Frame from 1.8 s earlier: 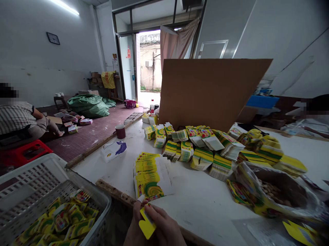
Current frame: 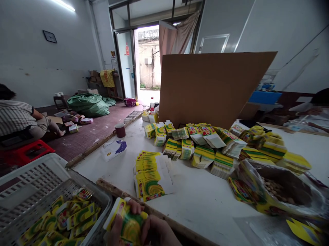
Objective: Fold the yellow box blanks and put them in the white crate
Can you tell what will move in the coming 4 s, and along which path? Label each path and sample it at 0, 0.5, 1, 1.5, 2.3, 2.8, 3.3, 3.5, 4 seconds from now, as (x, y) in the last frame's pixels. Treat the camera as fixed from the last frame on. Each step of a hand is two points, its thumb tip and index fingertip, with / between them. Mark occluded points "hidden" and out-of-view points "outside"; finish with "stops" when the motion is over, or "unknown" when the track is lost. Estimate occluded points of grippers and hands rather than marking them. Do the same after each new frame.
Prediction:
yellow box blank: (127, 223) (138, 216) (132, 224) (156, 213) (152, 220) (152, 220) (153, 230) (153, 222) hidden
right hand: outside/(148, 242) (144, 237)/(155, 227) outside/(144, 224) (160, 219)/(155, 212) (152, 239)/(150, 202) (162, 231)/(149, 227) (162, 244)/(152, 239) (158, 234)/(155, 200) (160, 194)/(158, 186)

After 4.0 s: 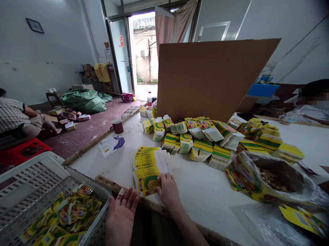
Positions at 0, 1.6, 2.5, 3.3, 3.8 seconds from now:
yellow box blank: (153, 182) (141, 202) (162, 210) (156, 214) (156, 218)
left hand: (115, 196)/(125, 189) (136, 209)/(136, 197) (158, 228)/(154, 198) (159, 222)/(150, 198) unknown
right hand: (159, 188)/(157, 181) (146, 223)/(151, 217) (159, 207)/(151, 195) (159, 213)/(150, 199) (160, 225)/(155, 218)

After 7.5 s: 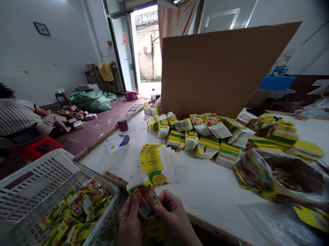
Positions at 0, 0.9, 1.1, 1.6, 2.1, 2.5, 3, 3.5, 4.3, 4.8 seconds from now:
yellow box blank: (144, 198) (162, 207) (169, 212) (158, 205) (157, 207) hidden hidden hidden hidden hidden
yellow box blank: (160, 177) (160, 177) (160, 177) (160, 177) (160, 177) (158, 177) (156, 173) (138, 212) (154, 198) (156, 212)
right hand: (155, 206)/(160, 206) (169, 205)/(173, 178) (165, 203)/(159, 188) (160, 209)/(154, 189) (162, 217)/(156, 197) (168, 183)/(167, 179) (165, 185)/(167, 185) (147, 229)/(154, 215) (164, 200)/(164, 205) (168, 206)/(162, 208)

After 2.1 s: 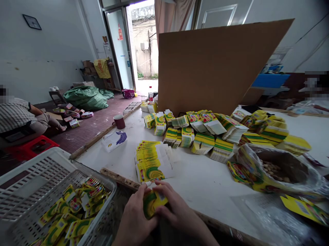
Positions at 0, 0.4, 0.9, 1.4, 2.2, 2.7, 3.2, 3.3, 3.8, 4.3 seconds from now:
yellow box blank: (154, 172) (155, 172) (152, 168) (134, 204) (149, 191) (151, 204) (150, 208) (151, 199) (164, 200) (153, 198)
left hand: (156, 209)/(148, 184) (95, 190)/(113, 178) (134, 186)/(139, 183) (117, 201)/(140, 191) (149, 192)/(152, 188) (154, 209)/(142, 177) (160, 235)/(159, 194) (161, 222)/(159, 189) (168, 223)/(161, 188) (158, 210)/(153, 189)
right hand: (158, 209)/(153, 190) (165, 178)/(164, 174) (161, 180)/(164, 180) (143, 220)/(150, 207) (160, 193)/(160, 198) (164, 199)/(158, 201) (159, 215)/(148, 211) (159, 210)/(157, 189) (163, 186)/(156, 185) (162, 202)/(153, 190)

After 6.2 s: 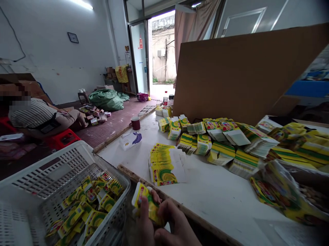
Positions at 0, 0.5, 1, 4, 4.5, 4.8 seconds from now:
yellow box blank: (149, 204) (166, 181) (178, 203) hidden hidden hidden
yellow box blank: (169, 176) (169, 176) (169, 176) hidden (159, 191) (157, 188)
right hand: (155, 234)/(163, 221) (179, 192)/(173, 189) (185, 198)/(186, 178) unknown

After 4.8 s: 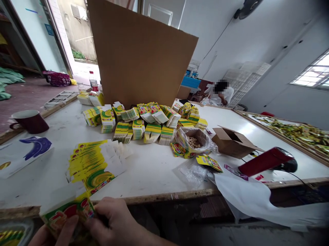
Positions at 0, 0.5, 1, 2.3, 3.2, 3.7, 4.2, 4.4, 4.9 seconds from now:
yellow box blank: (69, 212) (99, 218) (98, 214) hidden hidden hidden hidden hidden hidden
yellow box blank: (100, 179) (100, 179) (100, 179) (98, 181) (76, 212) (86, 205) (83, 216) (83, 215) (112, 207)
right hand: (85, 225)/(82, 224) (98, 231)/(90, 222) (91, 230)/(93, 193) (108, 184)/(108, 177) (87, 217)/(89, 206) (96, 212)/(91, 205) (94, 217)/(90, 224) (106, 210)/(95, 212) (115, 196)/(116, 176)

